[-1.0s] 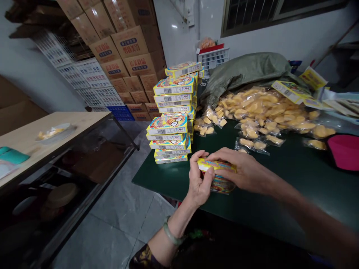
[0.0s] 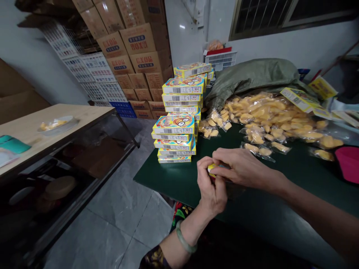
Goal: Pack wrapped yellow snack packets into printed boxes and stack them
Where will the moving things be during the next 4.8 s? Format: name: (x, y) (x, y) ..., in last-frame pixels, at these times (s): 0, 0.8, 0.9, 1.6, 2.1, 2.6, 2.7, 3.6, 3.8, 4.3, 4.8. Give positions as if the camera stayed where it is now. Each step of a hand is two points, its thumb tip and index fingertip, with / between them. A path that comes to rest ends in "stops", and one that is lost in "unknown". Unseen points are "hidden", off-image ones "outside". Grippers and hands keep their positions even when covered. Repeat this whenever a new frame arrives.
yellow printed snack box: (222, 178) (225, 180) (225, 179) (227, 178) (226, 177) (227, 178) (227, 178) (218, 165) (219, 165) (219, 165) (225, 166)
left hand: (218, 173)/(214, 164) (215, 170)/(211, 163) (215, 170)/(211, 164) (220, 171)/(214, 169) (217, 170)/(215, 169) (223, 173)/(223, 172) (224, 173)/(223, 172) (230, 163)/(231, 160) (231, 164)/(232, 161) (232, 164)/(235, 161) (229, 166)/(233, 162)
right hand: (214, 167)/(218, 170) (214, 166)/(220, 171) (214, 166)/(218, 171) (240, 177)/(234, 181) (242, 180)/(228, 170) (244, 180)/(244, 176) (245, 180)/(245, 177) unknown

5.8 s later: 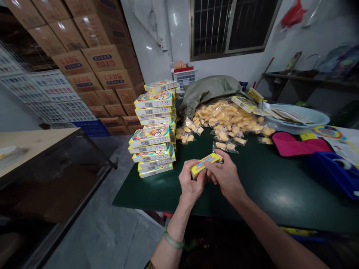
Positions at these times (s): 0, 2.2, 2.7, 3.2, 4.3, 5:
yellow printed snack box: (206, 165) (148, 130) stops
yellow printed snack box: (244, 105) (244, 105) (243, 102) (227, 151) (196, 175) (204, 171)
wrapped yellow snack packet: (220, 146) (220, 146) (220, 146) (223, 144) (230, 137) (222, 153)
right hand: (204, 160)/(214, 150) (337, 151)/(330, 151) (255, 106)/(249, 102) (248, 127)/(248, 130) (235, 140)/(232, 136) (224, 154)/(214, 148)

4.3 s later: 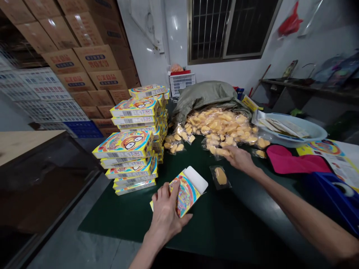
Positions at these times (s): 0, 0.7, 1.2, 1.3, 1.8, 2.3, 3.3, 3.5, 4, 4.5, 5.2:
yellow printed snack box: (181, 194) (187, 196) (182, 198) (180, 198) (183, 198) (182, 194) (177, 198) (171, 189) (180, 189) (184, 198) (173, 222)
wrapped yellow snack packet: (221, 152) (205, 178) (203, 179) (198, 175) hidden hidden hidden hidden hidden hidden hidden
wrapped yellow snack packet: hidden (210, 151) (210, 151) (210, 151) (210, 151) (210, 151) (210, 151) (210, 151) (222, 149) hidden hidden
left hand: (184, 214)/(179, 182) (200, 207)/(191, 177) (195, 208)/(184, 181) (193, 208)/(183, 181) (196, 207)/(182, 180) (193, 203)/(177, 179) (188, 207)/(176, 181) (183, 200)/(164, 178) (191, 199)/(176, 175) (197, 205)/(183, 183) (165, 202)/(156, 197)
right hand: (226, 155)/(223, 150) (208, 179)/(198, 170) (195, 170)/(197, 166) (193, 180)/(195, 171) (191, 178)/(188, 185) (217, 179)/(223, 177) (189, 188)/(183, 194) (206, 150)/(205, 149) (215, 148)/(216, 151) (202, 187)/(205, 190) (211, 200)/(205, 191)

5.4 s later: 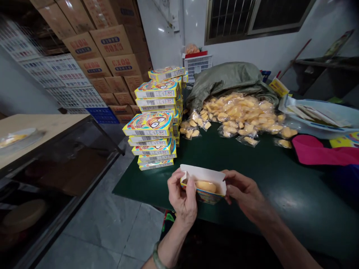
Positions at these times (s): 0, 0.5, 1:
right hand: (224, 187)/(218, 182) (221, 178)/(217, 182) (218, 186)/(214, 181)

